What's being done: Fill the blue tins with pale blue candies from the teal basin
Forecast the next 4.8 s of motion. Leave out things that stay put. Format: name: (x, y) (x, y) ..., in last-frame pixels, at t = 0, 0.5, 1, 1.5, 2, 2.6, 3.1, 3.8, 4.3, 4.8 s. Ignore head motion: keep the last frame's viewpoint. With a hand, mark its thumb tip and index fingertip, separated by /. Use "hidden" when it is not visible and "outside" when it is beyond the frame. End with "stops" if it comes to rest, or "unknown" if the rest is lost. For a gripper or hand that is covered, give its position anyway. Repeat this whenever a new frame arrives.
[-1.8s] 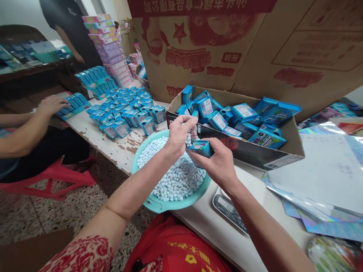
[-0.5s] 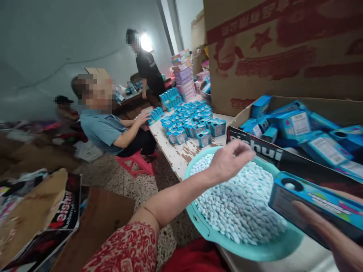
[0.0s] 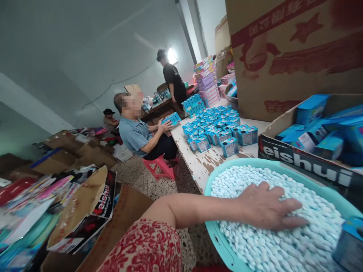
blue candy tin: hidden hidden (301, 211) (313, 203) (330, 209) (320, 217) outside hidden hidden hidden
handful of pale blue candies: hidden hidden (269, 176) (283, 177) (297, 180) (284, 175) hidden hidden hidden hidden
left hand: (309, 229)/(298, 208) (292, 193)/(283, 191) (273, 142)/(271, 156) (307, 145)/(289, 154) (329, 150)/(307, 164) (313, 150)/(292, 159) (288, 176)/(280, 172) outside outside unknown

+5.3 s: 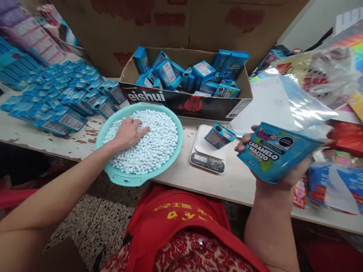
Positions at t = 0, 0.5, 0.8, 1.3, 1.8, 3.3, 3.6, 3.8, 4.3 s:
blue candy tin: (275, 153) (207, 124) (170, 122) (148, 119) (151, 121) (161, 117) (161, 114) (166, 122) (142, 123)
handful of pale blue candies: hidden hidden (131, 126) (127, 109) (129, 108) hidden hidden hidden hidden
right hand: (326, 134)/(257, 128) (208, 116)/(209, 113) (163, 124)/(172, 113) (141, 127)/(146, 117) (138, 121)/(147, 115) (157, 120)/(161, 111) (158, 117)/(163, 107) (161, 122)/(166, 111) (137, 128)/(140, 117)

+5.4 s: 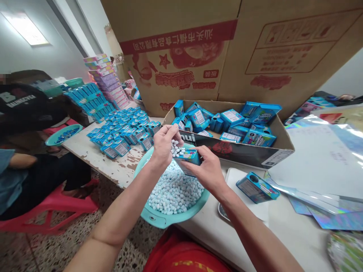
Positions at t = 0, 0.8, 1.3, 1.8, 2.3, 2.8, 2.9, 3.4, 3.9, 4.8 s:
blue candy tin: (258, 188) (258, 188) (258, 188) (258, 188) (258, 188) (258, 188) (258, 188) (258, 188) (258, 188) (193, 135)
blue candy tin: (188, 159) (187, 161) (196, 170) (283, 251) (298, 271) outside outside outside outside (289, 221)
left hand: (181, 125)/(177, 132) (184, 130)/(182, 136) (178, 146)/(177, 149) (172, 156)/(170, 156) (231, 169)/(236, 171) (252, 174)/(265, 181) (253, 173)/(266, 179) (207, 156)/(201, 154) (232, 168)/(232, 166) (184, 137)/(181, 137)
right hand: (181, 161)/(185, 154) (181, 164)/(186, 155) (192, 175)/(197, 163) (278, 253)/(281, 241) (294, 271)/(297, 260) outside/(312, 266) outside/(311, 264) outside outside/(318, 271) (290, 218)/(295, 211)

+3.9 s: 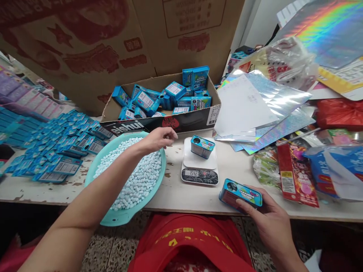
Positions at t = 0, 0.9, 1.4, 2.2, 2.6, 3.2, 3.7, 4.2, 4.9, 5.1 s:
blue candy tin: (202, 147) (129, 124) (81, 163) (83, 167) stops
blue candy tin: (240, 197) (218, 165) (201, 168) (157, 160) (122, 159) (161, 148) (197, 146) stops
blue candy tin: hidden hidden hidden hidden hidden hidden (126, 114) (113, 104) (131, 232) (154, 197)
left hand: (175, 143)/(176, 140) (119, 131)/(119, 132) (83, 163)/(80, 166) unknown
right hand: (238, 197)/(243, 188) (218, 164)/(224, 155) (201, 171)/(207, 161) (158, 163)/(165, 151) (122, 164)/(124, 154) (163, 152)/(170, 141) (197, 152)/(208, 140) (194, 161)/(202, 149) (122, 263)/(136, 215) (142, 210)/(153, 186)

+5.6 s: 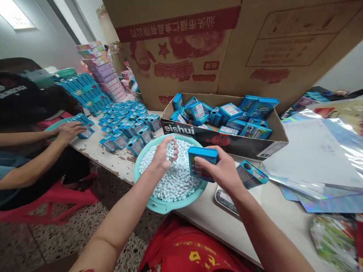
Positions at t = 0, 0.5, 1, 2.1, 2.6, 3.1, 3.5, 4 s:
blue candy tin: (202, 162) (213, 157) (201, 162) (186, 153) (189, 149) (191, 150) (189, 150) (215, 163)
handful of pale blue candies: (171, 151) hidden hidden (173, 143) (175, 140) (177, 142) (175, 137) hidden
left hand: (176, 137)/(175, 142) (186, 161)/(190, 150) (198, 157)/(197, 141) (175, 127)/(172, 129) (180, 121)/(174, 123) (182, 121)/(177, 129) (183, 124)/(178, 129) (178, 150)/(176, 150)
right hand: (197, 157)/(203, 152) (217, 144)/(214, 146) (202, 163)/(206, 150) (180, 159)/(185, 153) (182, 153)/(188, 150) (183, 154)/(189, 150) (181, 153)/(187, 149) (211, 166)/(216, 156)

